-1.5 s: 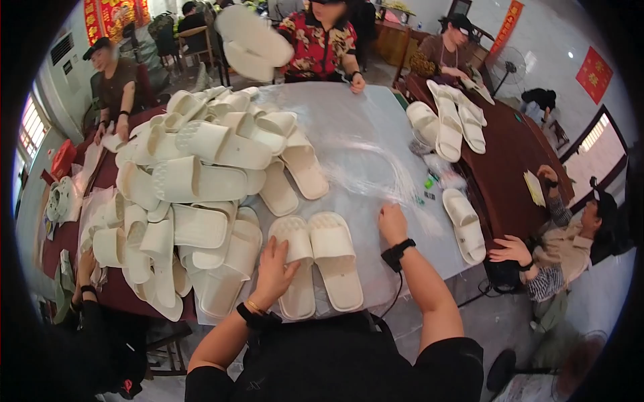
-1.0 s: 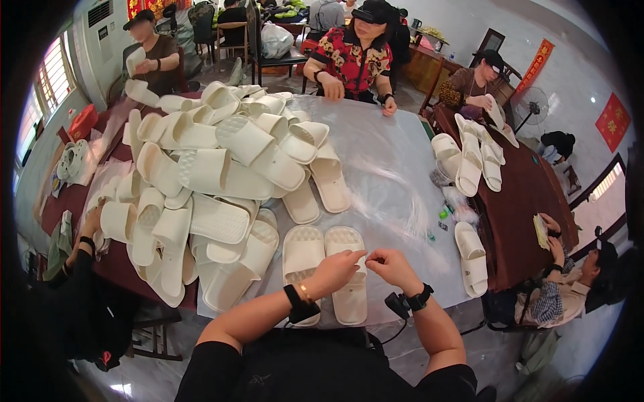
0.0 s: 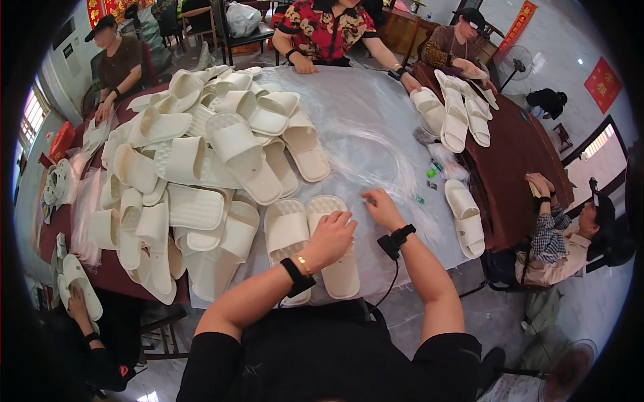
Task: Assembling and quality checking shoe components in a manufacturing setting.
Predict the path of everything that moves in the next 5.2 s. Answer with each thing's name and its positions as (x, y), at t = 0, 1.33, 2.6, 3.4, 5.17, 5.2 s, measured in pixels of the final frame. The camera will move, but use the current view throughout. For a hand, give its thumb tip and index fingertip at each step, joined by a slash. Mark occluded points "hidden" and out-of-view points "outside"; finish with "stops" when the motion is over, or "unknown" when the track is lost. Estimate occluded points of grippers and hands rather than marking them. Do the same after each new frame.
cream slide slipper: (288, 246) (288, 246) (288, 246) (285, 252) (296, 274) (296, 274)
thin clear plastic tie: (355, 223) (320, 272) (313, 313) (296, 244) (305, 225) (304, 226)
left hand: (351, 240)/(355, 225) (310, 281)/(312, 279) (293, 316)/(294, 310) (277, 254)/(275, 240) (296, 229)/(297, 221) (297, 230)/(297, 222)
right hand: (368, 204)/(363, 195) (364, 227)/(357, 215) (331, 313)/(331, 311) (329, 254)/(320, 245) (315, 225)/(315, 223) (312, 229)/(312, 225)

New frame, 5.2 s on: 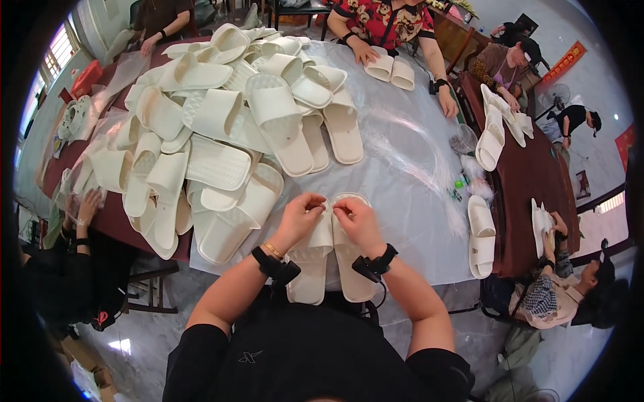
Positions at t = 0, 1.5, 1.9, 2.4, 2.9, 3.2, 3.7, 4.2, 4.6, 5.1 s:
cream slide slipper: (311, 251) (311, 251) (311, 251) (308, 247) (305, 238) (308, 220) (223, 93) (188, 112) stops
cream slide slipper: (352, 249) (352, 249) (352, 249) (353, 246) (348, 252) (337, 255) (270, 111) (255, 87) stops
cream slide slipper: (479, 236) (479, 236) (479, 236) (479, 236) (479, 236) (479, 236) (479, 236) (479, 224) (452, 222) (387, 215)
cream slide slipper: (485, 236) (485, 236) (485, 236) (485, 236) (485, 236) (485, 236) (485, 236) (484, 225) (460, 223) (402, 217)
left hand: (321, 209)/(322, 200) (325, 217)/(323, 212) (329, 217)/(327, 214) (323, 249)/(317, 243) (337, 259)/(320, 246) (327, 243)/(324, 237) (230, 99)/(236, 87) (233, 130)/(221, 103) (295, 210)/(296, 190) (345, 289)/(359, 245)
right hand: (337, 211)/(337, 207) (336, 216)/(337, 216) (336, 216)/(337, 214) (364, 213)/(366, 202) (366, 218)/(368, 212) (383, 218)/(377, 222) (412, 226)/(409, 224) (476, 243)/(485, 235) (468, 218)/(477, 210) (403, 229)/(399, 223)

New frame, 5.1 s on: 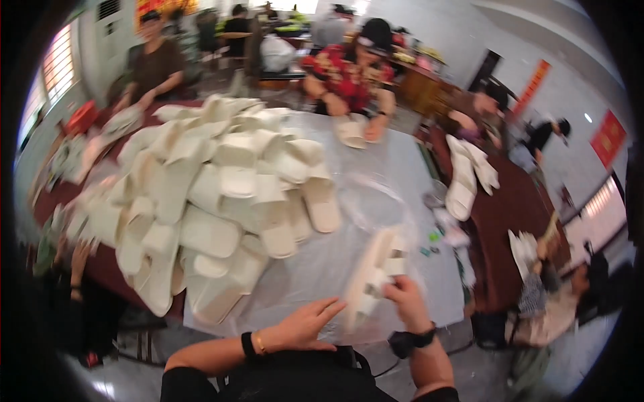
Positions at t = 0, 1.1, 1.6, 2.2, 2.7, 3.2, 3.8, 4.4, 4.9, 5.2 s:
cream slide slipper: (368, 276) (339, 299) (329, 295) (323, 298) (312, 303) stops
cream slide slipper: (382, 276) (377, 274) (376, 297) (361, 299) (351, 296) stops
thin clear plastic tie: hidden hidden hidden hidden hidden hidden (416, 257) (363, 274) (370, 272) (373, 298)
left hand: (335, 343)/(345, 304) (302, 322)/(317, 295) (315, 267)/(313, 247) (310, 298)/(314, 272) (308, 299)/(318, 277) (310, 298)/(317, 276) (310, 301)/(317, 276) (360, 282)/(364, 269) (365, 279)/(366, 275) (365, 300)/(365, 297)
right hand: (385, 287)/(381, 282) (376, 280)/(381, 273) (390, 290)/(393, 279) (377, 295)/(379, 284) (364, 292)/(368, 281) (405, 269)/(413, 264) (417, 262)/(418, 263) (367, 278)/(369, 276) (375, 277)/(372, 265) (401, 257)/(397, 245)

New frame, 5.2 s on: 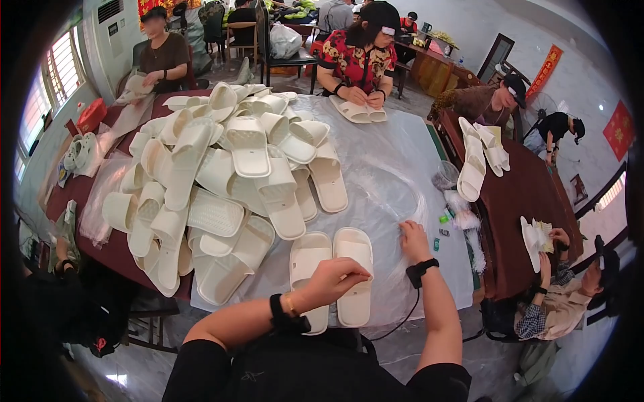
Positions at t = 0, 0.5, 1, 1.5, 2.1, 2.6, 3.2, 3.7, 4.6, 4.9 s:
cream slide slipper: (311, 276) (311, 276) (311, 276) (316, 289) stops
thin clear plastic tie: (372, 275) (308, 277) (313, 283) (330, 269) (336, 279) (346, 268) (353, 257) (354, 253) (335, 238) (335, 242)
left hand: (364, 278)/(364, 275) (302, 278)/(305, 278) (300, 263)/(302, 258) (332, 253)/(318, 258) (327, 244)/(324, 246) (336, 228)/(335, 230) (357, 240)/(356, 240) (354, 239)/(354, 238) (327, 240)/(330, 238) (325, 245)/(330, 241)
right hand: (406, 237)/(401, 224) (387, 249)/(386, 241) (326, 316)/(328, 325) (319, 283)/(318, 291) (346, 311)/(348, 315) (358, 309)/(360, 309) (355, 281)/(355, 279) (360, 277)/(359, 273) (339, 245)/(339, 235) (340, 247)/(342, 236)

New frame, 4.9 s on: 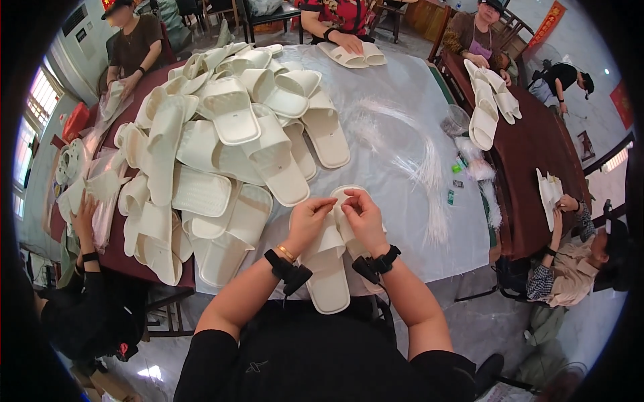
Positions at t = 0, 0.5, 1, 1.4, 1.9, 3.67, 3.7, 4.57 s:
left hand: (328, 206)/(333, 201) (333, 209)/(330, 187) (334, 208)/(331, 188) (334, 208)/(331, 190) (334, 208)/(332, 190) (341, 210)/(340, 190) (341, 210)/(341, 190) (345, 208)/(344, 204)

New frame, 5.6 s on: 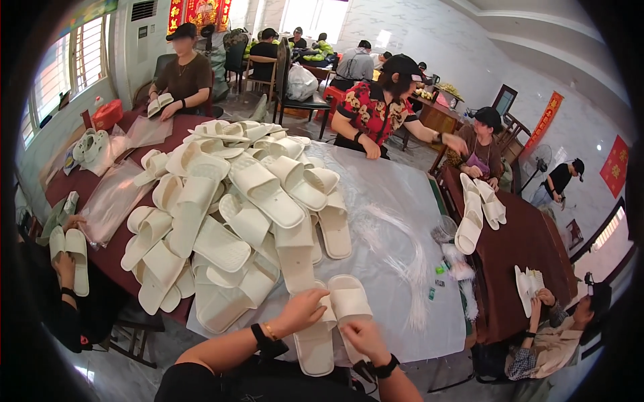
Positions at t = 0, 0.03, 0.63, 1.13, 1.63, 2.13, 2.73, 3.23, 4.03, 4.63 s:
cream slide slipper: (313, 330) (312, 330) (323, 323) (354, 333) (330, 286) (238, 170) stops
cream slide slipper: (352, 315) (352, 315) (357, 304) (385, 313) (359, 253) (271, 154) stops
left hand: (325, 307)/(327, 293) (322, 310)/(325, 295) (298, 312)/(300, 301) (296, 315)/(298, 308) (297, 316)/(300, 311) (296, 316)/(300, 310) (298, 315)/(301, 309) (285, 311)/(287, 308) stops
right hand: (348, 323)/(351, 317) (342, 331)/(345, 325) (337, 310)/(352, 316) (370, 326)/(378, 327) (351, 274)/(357, 272) (286, 234)/(282, 216) outside outside/(547, 388) (296, 281)/(310, 259) (296, 293)/(301, 273)

